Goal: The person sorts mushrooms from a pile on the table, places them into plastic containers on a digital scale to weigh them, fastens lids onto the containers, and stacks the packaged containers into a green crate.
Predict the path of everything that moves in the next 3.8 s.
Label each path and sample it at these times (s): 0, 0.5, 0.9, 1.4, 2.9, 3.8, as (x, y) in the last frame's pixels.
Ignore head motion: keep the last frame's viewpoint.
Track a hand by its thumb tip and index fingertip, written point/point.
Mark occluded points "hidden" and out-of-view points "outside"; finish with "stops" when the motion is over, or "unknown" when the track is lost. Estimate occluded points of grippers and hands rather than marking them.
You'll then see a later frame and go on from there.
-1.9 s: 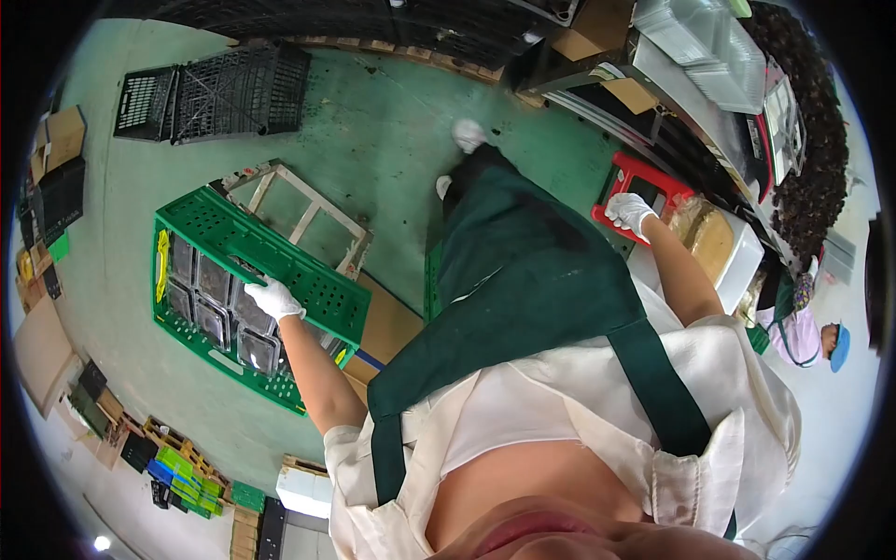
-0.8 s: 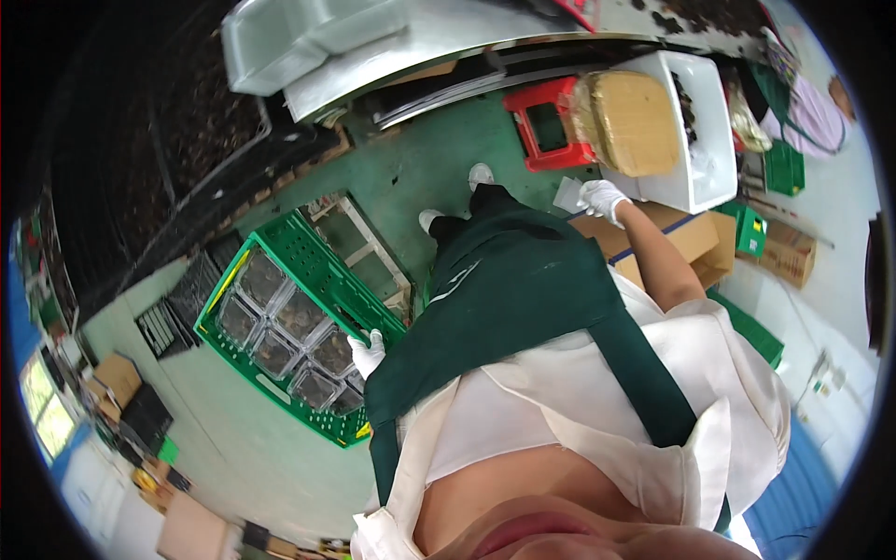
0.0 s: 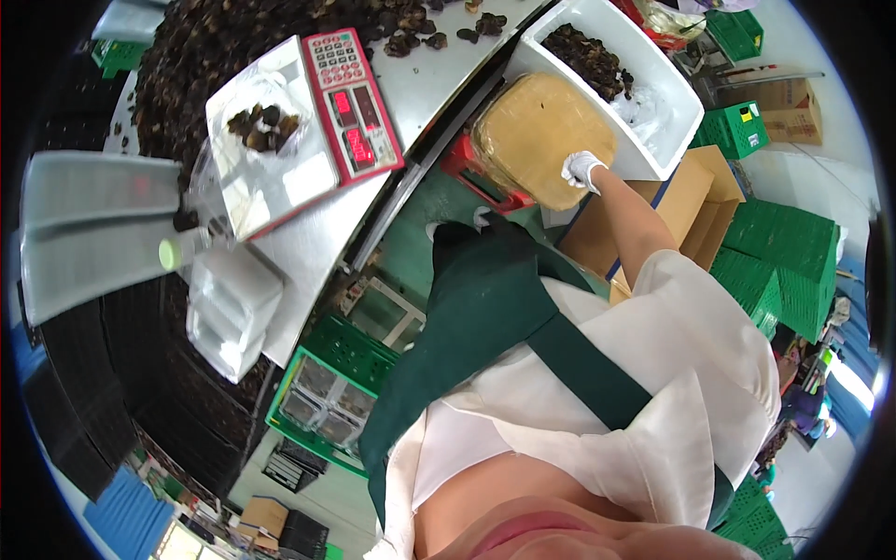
left hand: (400, 393)/(395, 389) (396, 390)/(391, 386) (408, 395)/(404, 392) (433, 399)/(428, 398) (448, 367)/(446, 366) (419, 314)/(427, 331)
right hand: (562, 169)/(559, 176) (559, 56)/(553, 54) (543, 101)/(545, 106) (542, 81)/(551, 85) (626, 33)/(626, 36) (518, 133)/(518, 150)

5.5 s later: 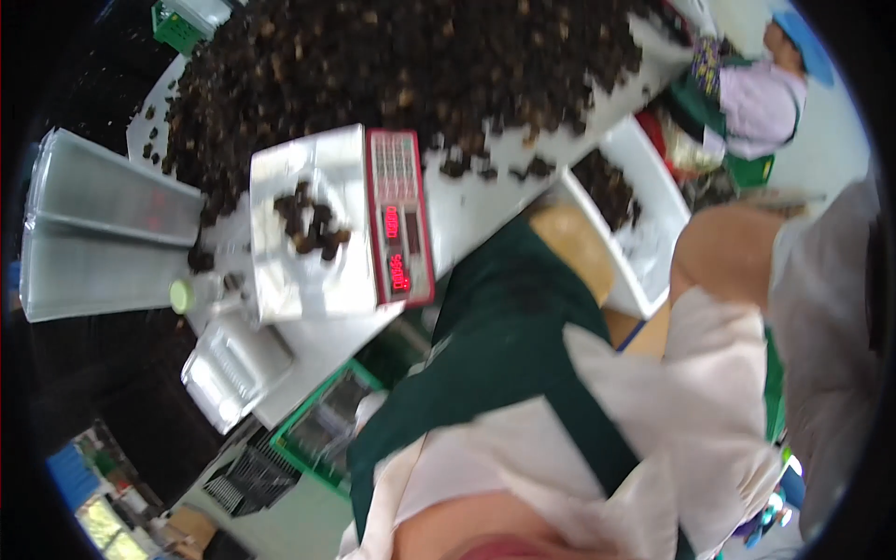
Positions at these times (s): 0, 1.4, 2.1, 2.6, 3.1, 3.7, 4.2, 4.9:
brown mushroom piece: hidden (548, 159) (576, 164) hidden hidden hidden hidden hidden
left hand: (385, 419)/(384, 426) (552, 202)/(549, 195) (538, 173)/(536, 157) (545, 155)/(549, 141) (557, 139)/(560, 122) (552, 129)/(556, 117) (593, 146)/(601, 133) (580, 140)/(583, 128)

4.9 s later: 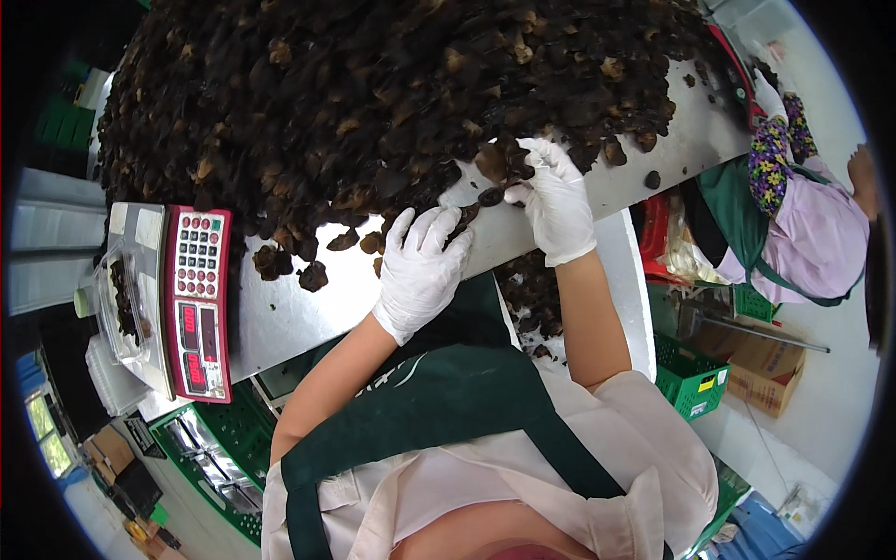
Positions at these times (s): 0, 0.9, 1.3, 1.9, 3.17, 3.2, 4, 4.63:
dark mushroom piece: (504, 162) (491, 195) (493, 218) hidden hidden hidden hidden hidden
large brown mushroom piece: hidden hidden hidden hidden hidden hidden (533, 115) (560, 142)
left hand: (462, 251)/(470, 233) (453, 219)/(471, 198) (473, 224)/(484, 202) (442, 198)/(434, 186) (421, 209)/(411, 204) (421, 210)/(410, 205) (403, 215)/(397, 204) (403, 202)/(394, 195)
right hand: (525, 153)/(516, 144) (497, 189)/(484, 184) (499, 188)/(482, 186) (567, 158)/(578, 142) (560, 98)/(555, 104) (572, 101)/(564, 110) (530, 121)/(536, 89) (572, 150)/(576, 126)

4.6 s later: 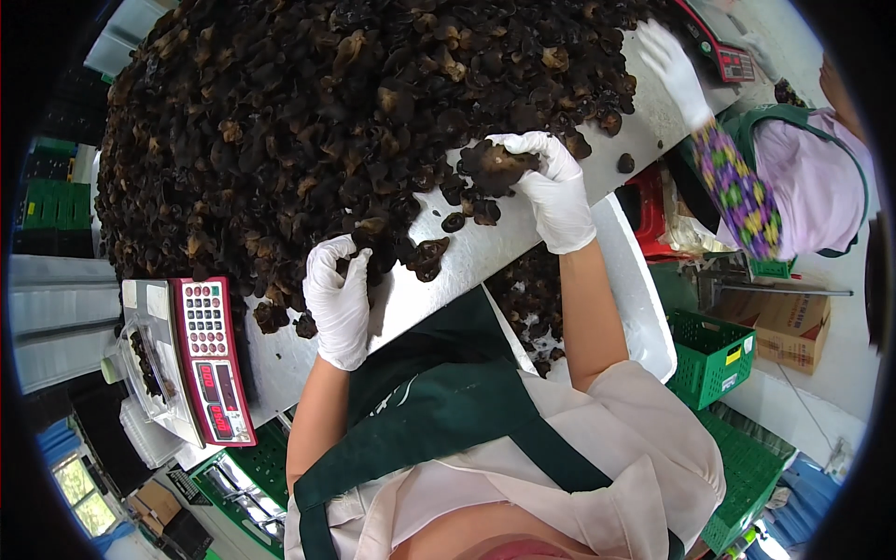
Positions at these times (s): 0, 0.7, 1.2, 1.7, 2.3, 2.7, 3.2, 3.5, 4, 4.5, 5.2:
large dark mushroom piece: hidden hidden (455, 272) (470, 232) (509, 268) hidden hidden hidden hidden hidden hidden
small dark mushroom piece: hidden hidden hidden hidden hidden (442, 249) (544, 253) hidden hidden hidden hidden
brown mushroom piece: hidden hidden hidden hidden hidden hidden hidden hidden hidden (305, 260) (324, 260)
left hand: (364, 255)/(352, 251) (358, 249)/(348, 238) (430, 284)/(420, 253) (399, 303)/(394, 274) (352, 314)/(352, 304) (339, 313)/(331, 300) (304, 358)/(297, 348) (279, 337)/(240, 314) (307, 341)/(283, 325) (311, 344)/(279, 326) (299, 363)/(273, 352)
right hand: (510, 169)/(506, 145) (507, 220)/(502, 200) (455, 298)/(457, 273) (480, 235)/(476, 264) (523, 271)/(503, 263) (424, 232)/(435, 234) (540, 266)/(534, 245) (429, 266)/(420, 233) (319, 309)/(309, 275) (299, 250)/(299, 252) (320, 269)/(310, 248)

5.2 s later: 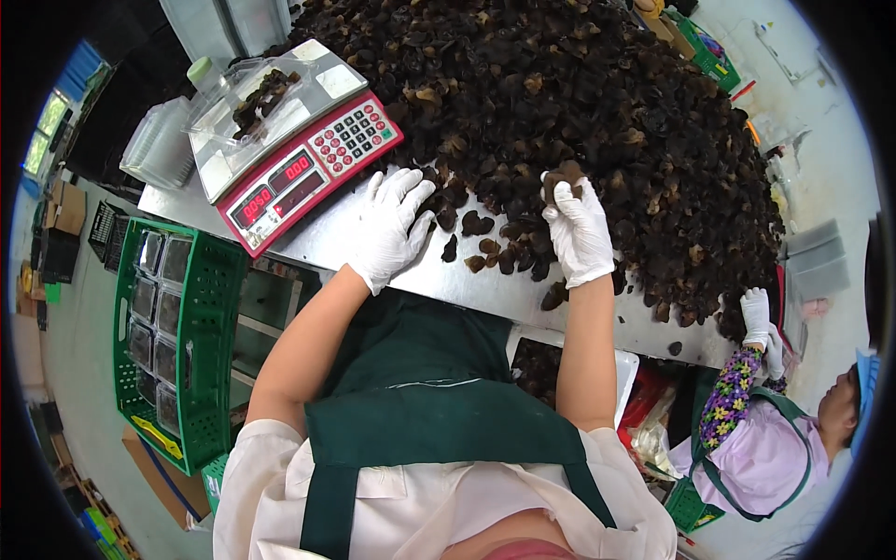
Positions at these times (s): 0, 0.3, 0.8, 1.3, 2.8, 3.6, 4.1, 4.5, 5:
clear plastic clamshell container: (255, 105) (255, 105) (255, 105) (262, 96) (216, 86) (263, 99) (254, 109) stops
brown mushroom piece: (563, 183) (624, 267) hidden hidden hidden hidden hidden hidden hidden
left hand: (426, 217)/(432, 186) (420, 210)/(426, 181) (414, 208)/(425, 177) (254, 88)/(240, 64) (167, 110)/(165, 98) (270, 130)/(263, 88) (436, 182)/(453, 142) (407, 190)/(396, 173) (395, 183)/(390, 154)
right hand: (559, 184)/(560, 169) (617, 279)/(628, 256) (557, 282)/(569, 268) (485, 256)/(490, 227) (412, 120)/(398, 95) (471, 168)/(485, 150) (457, 191)/(458, 169) (498, 192)/(504, 168) (427, 201)/(424, 174)

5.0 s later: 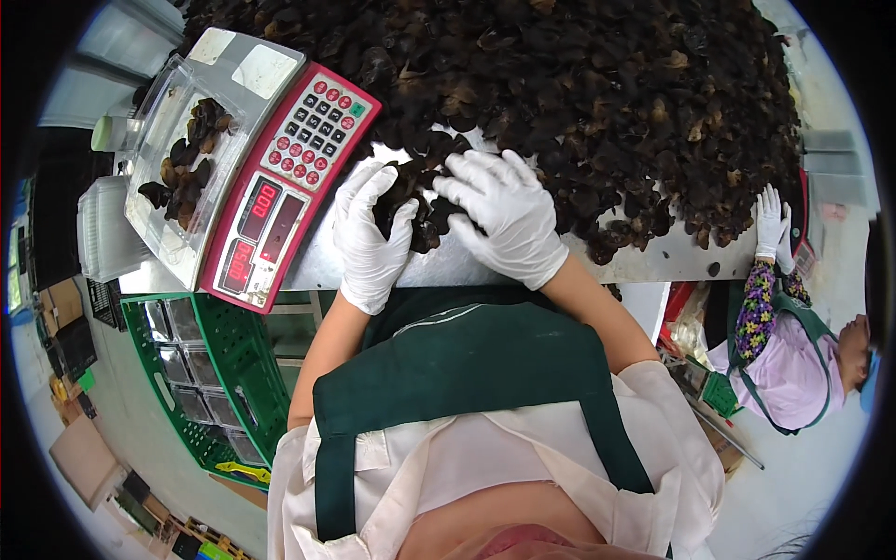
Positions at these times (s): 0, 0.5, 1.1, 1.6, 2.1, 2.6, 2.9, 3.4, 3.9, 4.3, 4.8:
handful of dark mushrooms: (409, 199) (401, 196) (387, 201) (411, 209) (401, 167) (349, 174) (344, 183) (411, 174) (426, 165) (429, 143) (453, 130)
dark mushroom piece: hidden hidden hidden hidden hidden hidden hidden (449, 124) (533, 89) (541, 107) (568, 132)
left hand: (405, 199)/(389, 173) (398, 200)/(382, 169) (378, 210)/(344, 159) (438, 236)/(399, 169) (395, 142)/(395, 124) (312, 126)/(370, 110) (298, 128)/(354, 101) (384, 103)/(437, 106) (391, 77)/(465, 93) (424, 99)/(435, 76) (446, 125)/(475, 85)
right hand: (455, 216)/(442, 183) (509, 148)/(521, 154) (500, 186)/(503, 149) (463, 240)/(451, 189) (473, 185)/(479, 146) (472, 202)/(474, 159) (450, 212)/(457, 147) (448, 146)/(468, 66) (508, 74)/(505, 78) (572, 79)/(538, 78) (600, 107)/(559, 98)

